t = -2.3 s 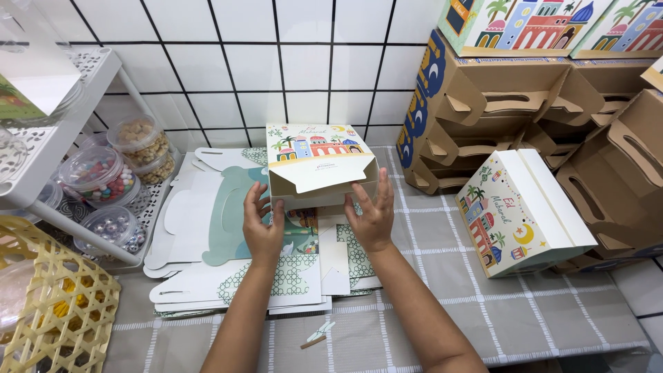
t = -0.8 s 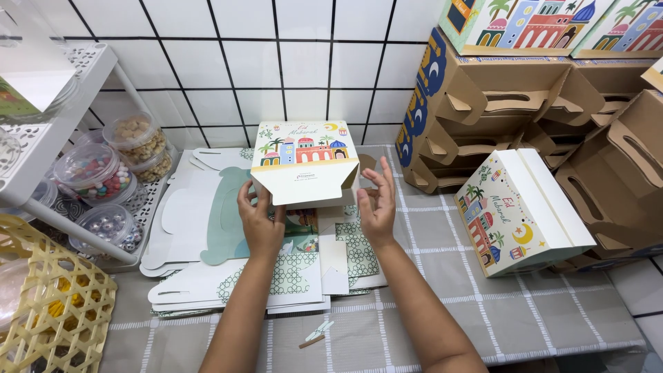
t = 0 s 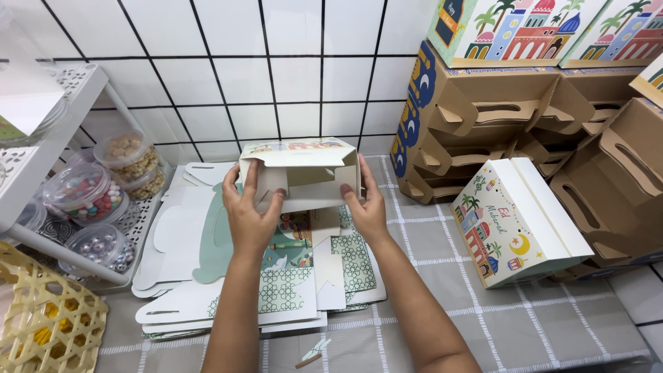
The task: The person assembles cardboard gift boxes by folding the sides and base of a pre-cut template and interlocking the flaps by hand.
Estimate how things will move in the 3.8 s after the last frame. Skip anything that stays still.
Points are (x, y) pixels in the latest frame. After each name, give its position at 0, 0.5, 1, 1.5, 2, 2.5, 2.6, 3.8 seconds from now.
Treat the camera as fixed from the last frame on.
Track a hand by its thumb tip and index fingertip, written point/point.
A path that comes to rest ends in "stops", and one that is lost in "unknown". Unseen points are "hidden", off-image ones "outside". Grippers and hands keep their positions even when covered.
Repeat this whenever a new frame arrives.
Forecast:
Eid Mubarak cardboard gift box: (300, 174) (303, 174) (312, 183) (316, 184) (313, 185) (321, 185) (322, 185) (310, 179)
left hand: (279, 193)/(253, 161) (287, 200)/(263, 158) (294, 200)/(260, 168) (292, 198)/(268, 179) (282, 195)/(259, 169) (294, 199)/(275, 175) (296, 200)/(276, 176) (264, 185)/(255, 165)
right hand: (342, 187)/(361, 157) (344, 194)/(353, 167) (335, 199)/(367, 158) (345, 194)/(365, 169) (340, 194)/(362, 166) (350, 194)/(370, 167) (350, 193)/(371, 166) (328, 199)/(342, 181)

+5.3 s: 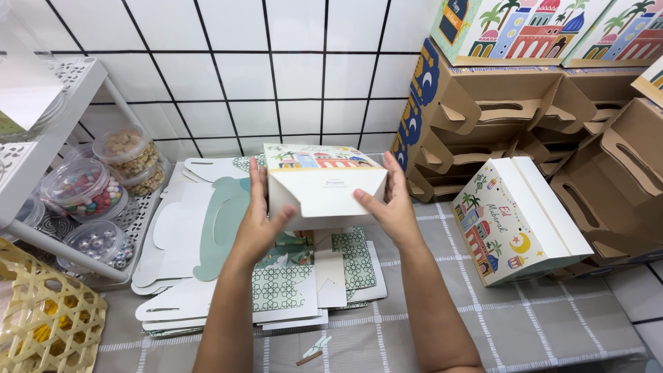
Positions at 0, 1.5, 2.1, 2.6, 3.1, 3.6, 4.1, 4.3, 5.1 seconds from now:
Eid Mubarak cardboard gift box: (324, 184) (318, 142) (316, 153) (354, 172) (341, 166) (327, 169) (354, 189) (354, 189) (333, 187)
left hand: (300, 204)/(250, 159) (301, 207)/(245, 154) (266, 213)/(251, 164) (298, 232)/(251, 157) (321, 243)/(244, 163) (324, 227)/(323, 193) (333, 238)/(344, 196) (336, 237)/(336, 191) (278, 218)/(273, 173)
right hand: (353, 192)/(387, 154) (346, 199)/(390, 153) (416, 218)/(391, 157) (395, 197)/(398, 166) (393, 192)/(445, 137) (372, 214)/(404, 173) (362, 231)/(364, 221) (361, 247)/(364, 229) (387, 205)/(392, 165)

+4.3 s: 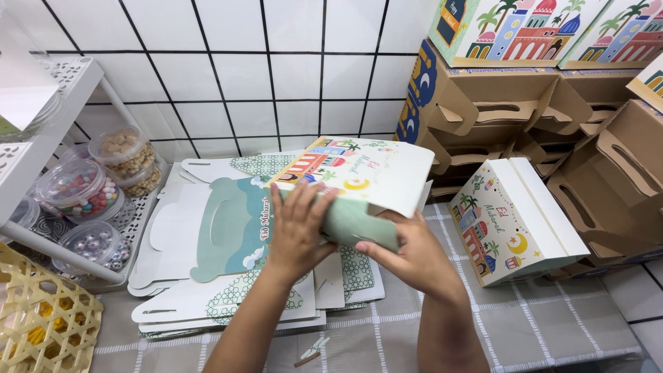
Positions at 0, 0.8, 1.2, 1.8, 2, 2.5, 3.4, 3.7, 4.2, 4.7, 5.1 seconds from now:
Eid Mubarak cardboard gift box: (352, 189) (332, 186) (316, 176) (326, 152) (328, 156) (336, 165) (333, 165) (329, 161) (329, 164) (333, 168) (339, 175)
left hand: (335, 236)/(334, 191) (277, 217)/(272, 172) (252, 191)/(261, 167) (309, 214)/(244, 160) (307, 205)/(243, 158) (314, 208)/(267, 171) (310, 208)/(271, 176) (310, 206)/(276, 177) (307, 203)/(272, 185) (308, 203)/(273, 181) (295, 204)/(266, 162)
right hand: (360, 246)/(363, 228) (385, 204)/(390, 165) (376, 238)/(388, 158) (354, 223)/(402, 162) (349, 207)/(397, 163) (356, 202)/(409, 151) (359, 208)/(408, 164) (358, 203)/(408, 168) (358, 201)/(410, 168) (370, 195)/(411, 166) (374, 199)/(417, 154)

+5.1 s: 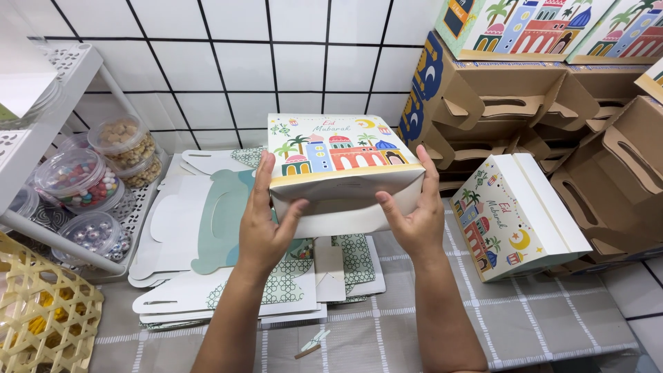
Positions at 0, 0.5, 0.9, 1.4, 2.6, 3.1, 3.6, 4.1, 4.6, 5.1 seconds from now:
Eid Mubarak cardboard gift box: (343, 171) (337, 169) (346, 179) (329, 174) (305, 149) (302, 140) (325, 201) (334, 206) (344, 208) (339, 210)
left hand: (298, 199)/(269, 157) (299, 197)/(269, 174) (295, 198)/(270, 154) (277, 191)/(263, 162) (270, 184)/(231, 160) (276, 192)/(218, 150) (275, 193)/(264, 170) (319, 237)/(250, 151) (321, 254)/(315, 194) (315, 224)/(287, 198)
right hand: (379, 196)/(423, 151) (372, 204)/(411, 158) (384, 194)/(428, 149) (403, 191)/(405, 154) (358, 214)/(388, 154) (355, 214)/(392, 155) (355, 202)/(386, 162) (392, 192)/(398, 173) (400, 188)/(402, 201) (395, 185)/(398, 191)

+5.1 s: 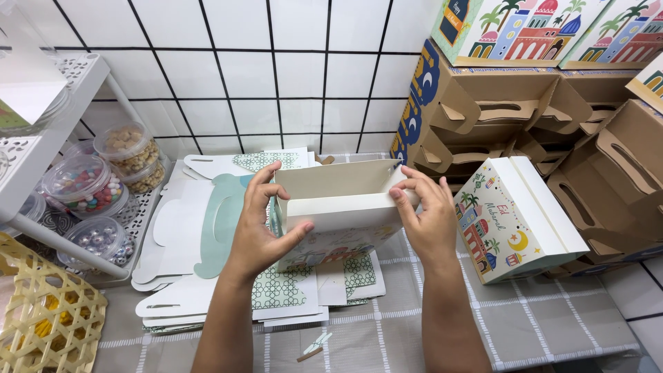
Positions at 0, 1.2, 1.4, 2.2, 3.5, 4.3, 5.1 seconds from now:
Eid Mubarak cardboard gift box: (338, 211) (334, 211) (334, 212) (337, 212) (336, 190) (338, 182) (326, 176)
left hand: (314, 226)/(287, 200) (311, 221)/(289, 202) (318, 241)/(287, 209) (325, 238)/(306, 209) (352, 270)/(335, 205) (291, 194)/(251, 158) (305, 187)/(270, 148)
right hand: (391, 187)/(395, 193) (365, 214)/(377, 185) (358, 233)/(376, 192) (345, 240)/(352, 203) (393, 192)/(370, 168) (405, 164)/(391, 171) (404, 134)/(387, 124)

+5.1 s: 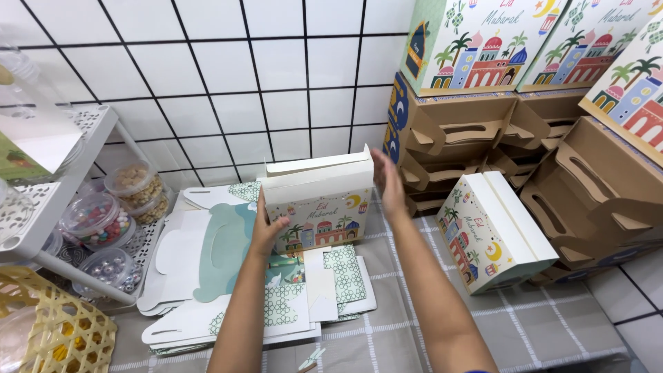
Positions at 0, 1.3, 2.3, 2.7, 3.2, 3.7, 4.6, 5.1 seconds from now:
Eid Mubarak cardboard gift box: (317, 204) (308, 206) (328, 204) (341, 203) (344, 207) (355, 217) (368, 223) (359, 225)
left hand: (297, 216)/(264, 180) (293, 240)/(263, 212) (308, 240)/(276, 200) (310, 242)/(275, 194) (283, 232)/(263, 179) (324, 223)/(316, 202) (346, 247)/(331, 197) (322, 285)/(302, 188)
right hand: (389, 161)/(373, 151) (336, 234)/(354, 215) (362, 225)/(368, 213) (364, 228)/(380, 207) (327, 220)/(349, 169) (337, 236)/(352, 217) (369, 233)/(366, 220) (374, 239)/(364, 208)

